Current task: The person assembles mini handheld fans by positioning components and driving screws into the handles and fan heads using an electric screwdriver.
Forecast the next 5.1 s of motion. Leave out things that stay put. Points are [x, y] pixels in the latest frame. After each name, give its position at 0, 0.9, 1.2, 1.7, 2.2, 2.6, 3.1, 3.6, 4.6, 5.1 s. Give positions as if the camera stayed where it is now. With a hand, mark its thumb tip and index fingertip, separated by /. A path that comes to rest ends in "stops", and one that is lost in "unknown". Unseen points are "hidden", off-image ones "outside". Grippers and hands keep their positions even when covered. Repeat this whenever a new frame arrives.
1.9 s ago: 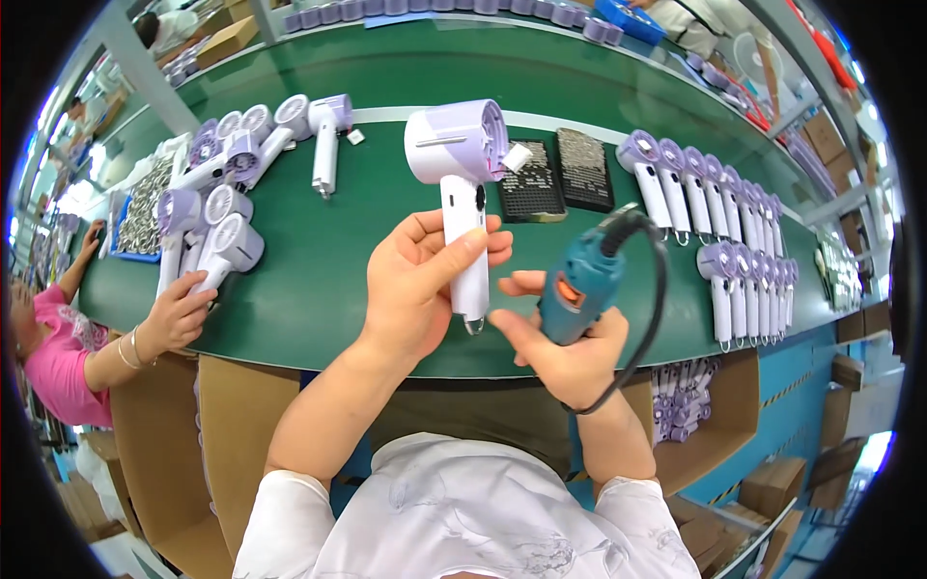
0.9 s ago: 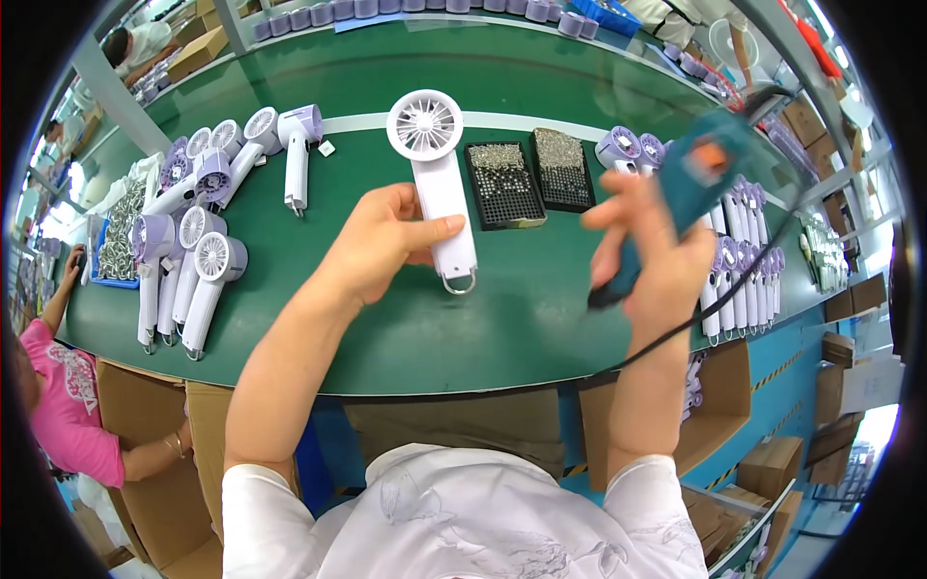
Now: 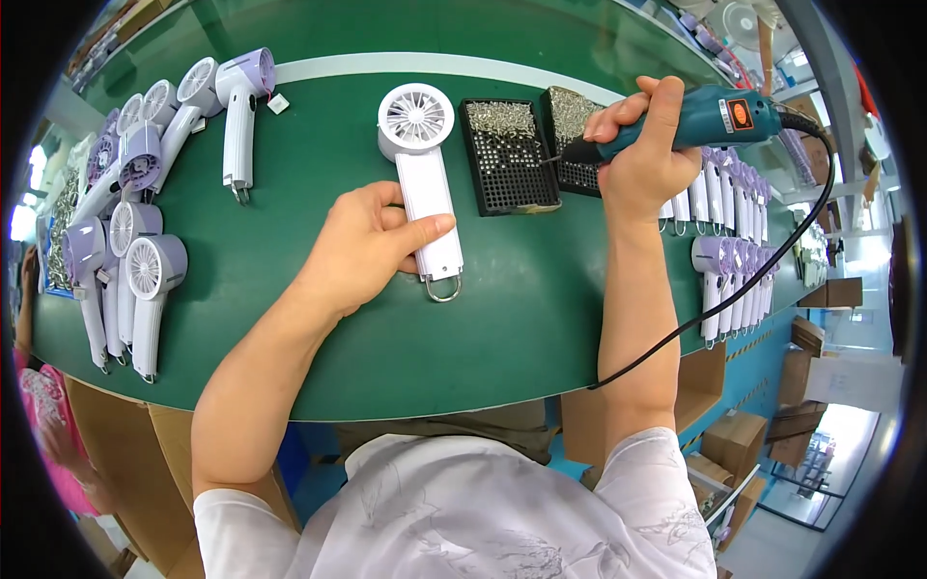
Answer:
white and purple handheld fan: [423, 179] [424, 180] [424, 180] [424, 177] [428, 177] [431, 177] [422, 174] [379, 281] [426, 298] [450, 309]
teal corded electric screwdriver: [666, 126] [652, 108] [671, 125] [665, 285] [639, 283] [622, 289] [711, 233] [512, 183] [513, 197] [522, 184]
right hand: [667, 78]/[633, 89] [620, 63]/[607, 81] [665, 79]/[639, 81] [702, 299]/[621, 200] [608, 304]/[555, 218] [536, 304]/[515, 248] [717, 195]/[666, 161] [465, 216]/[481, 212] [472, 211]/[493, 225] [482, 217]/[515, 226]

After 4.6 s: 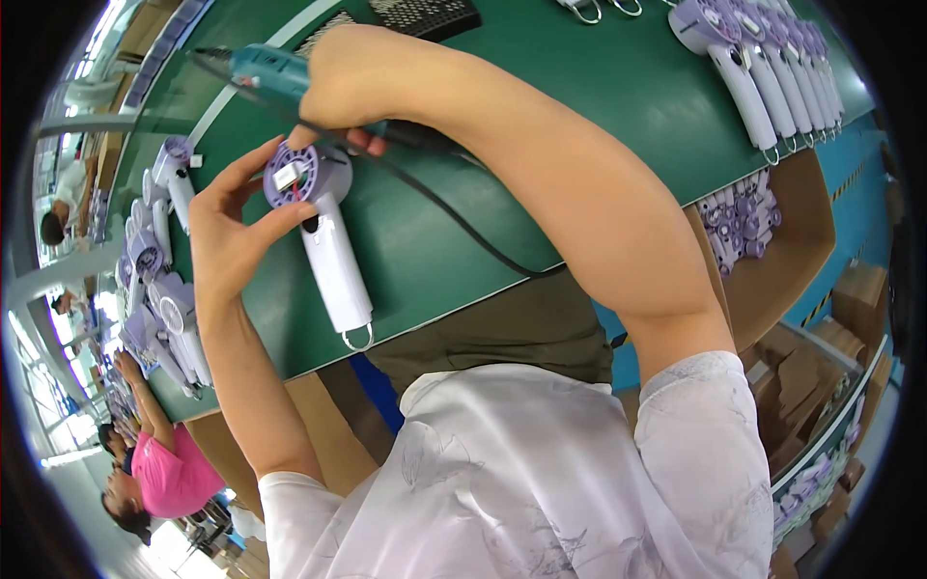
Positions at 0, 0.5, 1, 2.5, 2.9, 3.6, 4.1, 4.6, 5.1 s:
white and purple handheld fan: [324, 234] [342, 235] [360, 224] stops
teal corded electric screwdriver: [340, 101] [333, 86] outside outside outside outside [134, 95] [85, 223] [132, 161]
left hand: [309, 210]/[282, 144] [334, 210]/[294, 147] [358, 206]/[319, 140] [356, 201]/[316, 143] unknown
right hand: [302, 143]/[340, 137] [308, 143]/[362, 123] unknown

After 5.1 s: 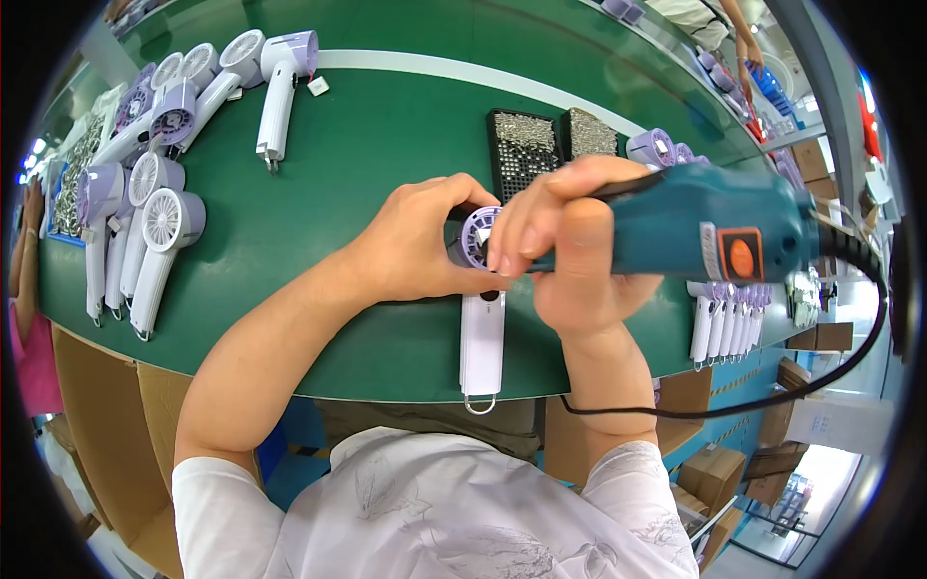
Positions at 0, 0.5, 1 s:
teal corded electric screwdriver: [652, 229] [576, 178] [742, 194]
left hand: [494, 283]/[490, 213] [470, 269]/[481, 207] [489, 287]/[481, 217]
right hand: [578, 215]/[558, 173] [455, 208]/[476, 198] [741, 158]/[720, 143]

